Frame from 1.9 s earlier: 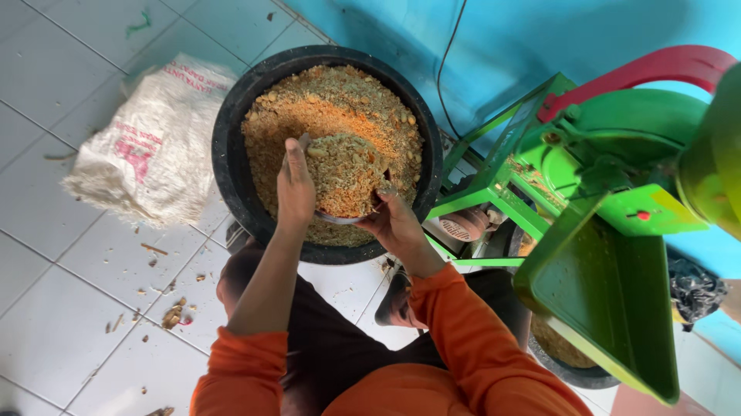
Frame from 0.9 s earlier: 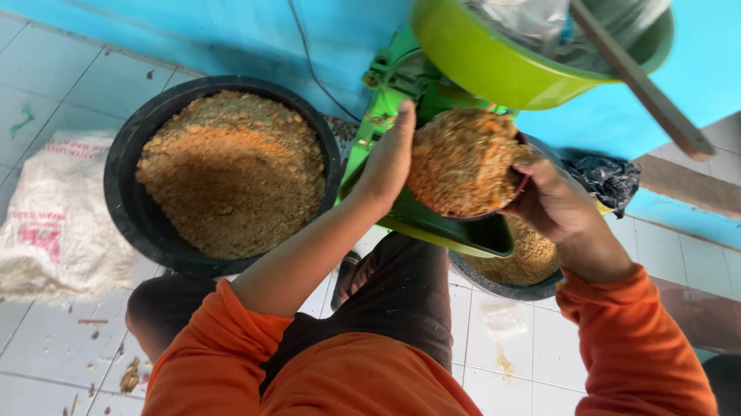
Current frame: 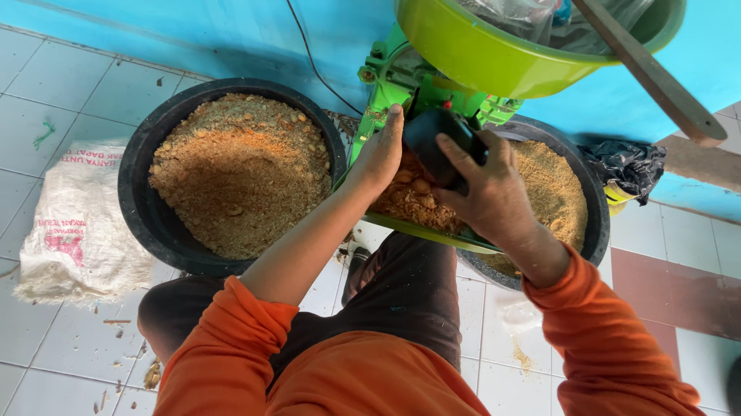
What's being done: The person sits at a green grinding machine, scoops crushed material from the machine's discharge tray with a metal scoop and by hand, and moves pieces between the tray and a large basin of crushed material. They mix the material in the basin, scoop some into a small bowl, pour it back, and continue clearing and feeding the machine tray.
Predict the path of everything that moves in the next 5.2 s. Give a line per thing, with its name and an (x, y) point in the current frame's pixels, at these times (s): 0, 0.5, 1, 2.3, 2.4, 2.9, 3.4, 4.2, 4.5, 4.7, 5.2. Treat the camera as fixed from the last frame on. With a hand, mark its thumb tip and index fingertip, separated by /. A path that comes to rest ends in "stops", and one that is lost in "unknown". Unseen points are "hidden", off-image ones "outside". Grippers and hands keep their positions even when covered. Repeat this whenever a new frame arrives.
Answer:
small black bowl with red interior: (443, 147) (451, 148) (456, 137) (448, 160) (447, 158) (351, 109) (199, 192) (210, 212) stops
large black basin of coarse crumbs: (233, 177) (233, 177) (233, 177) (233, 177) (233, 177) (233, 177) (233, 177) (236, 176) (237, 175) (240, 174) (252, 179)
left hand: (391, 105)/(404, 143) (382, 114)/(394, 121) (393, 149)/(399, 111) (391, 138)/(363, 97) (394, 143)/(370, 96) (318, 140)/(241, 82) (170, 198)/(162, 200) (183, 241)/(190, 269) (168, 224)/(136, 251) (139, 185)/(90, 194) (151, 213)/(128, 226)
right hand: (440, 195)/(442, 135) (443, 204)/(455, 146) (455, 210)/(457, 159) (464, 221)/(449, 191) (462, 222)/(448, 190) (387, 190)/(343, 142) (422, 195)/(407, 151) (395, 175)/(400, 145) (282, 239)/(284, 221) (267, 222)/(288, 237) (281, 197)/(305, 211)

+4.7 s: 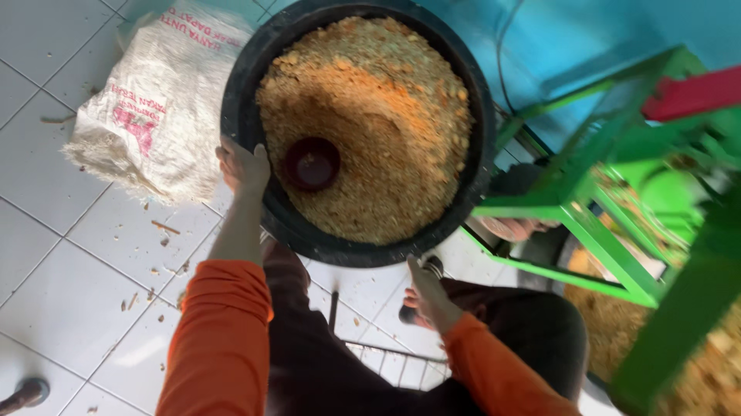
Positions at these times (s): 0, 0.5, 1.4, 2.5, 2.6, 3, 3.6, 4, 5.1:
small black bowl with red interior: (310, 164) (310, 164) (310, 164) (310, 164) (310, 164) (361, 193) (359, 194) (391, 104) (356, 187)
large black basin of coarse crumbs: (359, 129) (359, 128) (362, 121) stops
left hand: (269, 129)/(207, 115) (256, 150)/(223, 152) (300, 211)/(283, 224) (373, 272)/(368, 255) (363, 275)/(363, 259) (367, 260)/(362, 242) (371, 251)/(366, 234) (368, 250)/(362, 229) (375, 245)/(371, 227)
right hand: (402, 246)/(407, 258) (415, 205)/(425, 223) (421, 178)/(419, 172) (310, 182)/(311, 176) (298, 196)/(295, 187) (363, 180)/(364, 161) (353, 194)/(358, 165) (369, 132)/(395, 90) (369, 191)/(354, 155)

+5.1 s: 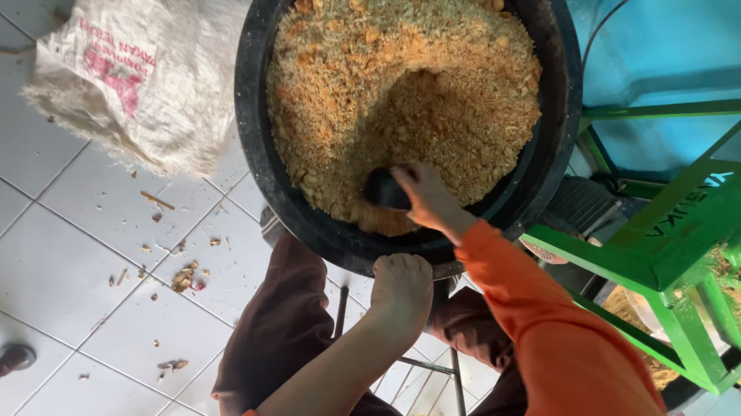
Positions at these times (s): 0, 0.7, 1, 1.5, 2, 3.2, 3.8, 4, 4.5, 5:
small black bowl with red interior: (389, 188) (435, 158) (411, 177) (429, 160) (421, 180) (438, 184) (475, 179) (449, 192) (428, 192) (428, 192)
left hand: (414, 288)/(410, 263) (409, 296)/(407, 264) (410, 298)/(411, 262) (411, 296)/(409, 267) (416, 293)/(413, 267) (418, 291)/(415, 271) (421, 305)/(419, 278) (420, 303)/(418, 275) (410, 304)/(407, 277) (410, 308)/(411, 272)
right hand: (406, 201)/(396, 157) (423, 186)/(450, 141) (402, 192)/(435, 153) (419, 173)/(444, 127) (410, 188)/(435, 144) (428, 211)/(479, 168) (458, 187)/(505, 166) (451, 182)/(479, 178) (418, 146)/(426, 158) (415, 139)/(419, 143)

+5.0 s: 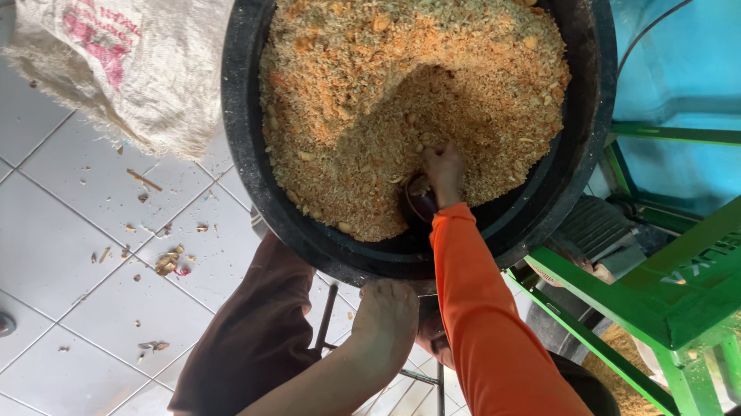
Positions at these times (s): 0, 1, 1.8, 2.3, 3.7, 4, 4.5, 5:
large black basin of coarse crumbs: (417, 104) (405, 101) (393, 88) stops
left hand: (394, 330)/(399, 291) (406, 301)/(404, 285) (450, 296)/(439, 282) outside outside outside outside outside
right hand: (421, 142)/(426, 146) (504, 107)/(496, 113) outside outside outside outside outside outside

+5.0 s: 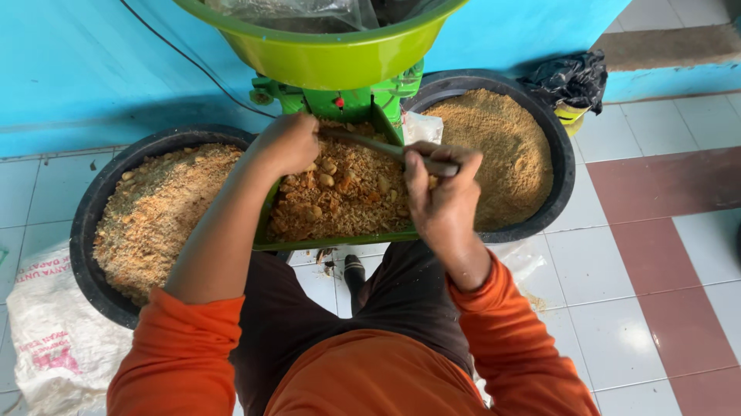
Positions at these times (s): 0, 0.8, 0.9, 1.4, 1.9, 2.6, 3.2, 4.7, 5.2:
long wooden spatula: (384, 148) (387, 153) (395, 157) (369, 160) (369, 168) (395, 172) (397, 180) (397, 155) (378, 169)
left hand: (308, 141)/(313, 135) (314, 158)/(310, 157) (317, 150)/(313, 159) (299, 165)/(306, 160) (304, 181)/(301, 181) (318, 199)/(327, 180) (334, 141)/(336, 140) (314, 196)/(315, 173) (313, 198)/(313, 174)
right hand: (417, 160)/(446, 154) (395, 174)/(422, 160) (400, 173)/(431, 161) (388, 181)/(417, 172) (379, 191)/(407, 180) (405, 181)/(436, 177) (412, 201)/(441, 195) (430, 172)/(453, 168) (391, 189)/(416, 182)

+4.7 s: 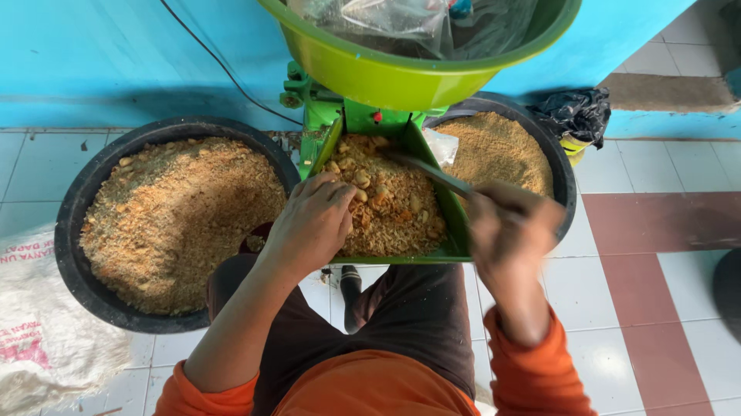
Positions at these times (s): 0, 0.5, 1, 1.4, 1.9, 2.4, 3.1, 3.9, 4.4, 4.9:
long wooden spatula: (452, 183) (428, 194) (473, 202) (519, 206) (553, 202) (481, 204) (466, 200) (463, 155) (468, 149) (522, 207)
left hand: (348, 211)/(350, 187) (347, 214)/(349, 188) (348, 209)/(349, 188) (364, 195)/(354, 154) (470, 277)/(483, 210) (458, 271)/(475, 215) (456, 277)/(476, 215) (443, 263)/(449, 229) (435, 266)/(441, 233) (458, 270)/(471, 215)
right hand: (483, 203)/(510, 202) (440, 216)/(469, 211) (528, 238)/(556, 238) (623, 257)/(625, 249) (634, 250)/(620, 251) (523, 212)/(513, 217) (506, 225)/(495, 229) (478, 141)/(469, 142) (472, 137)/(463, 142) (544, 209)/(547, 208)

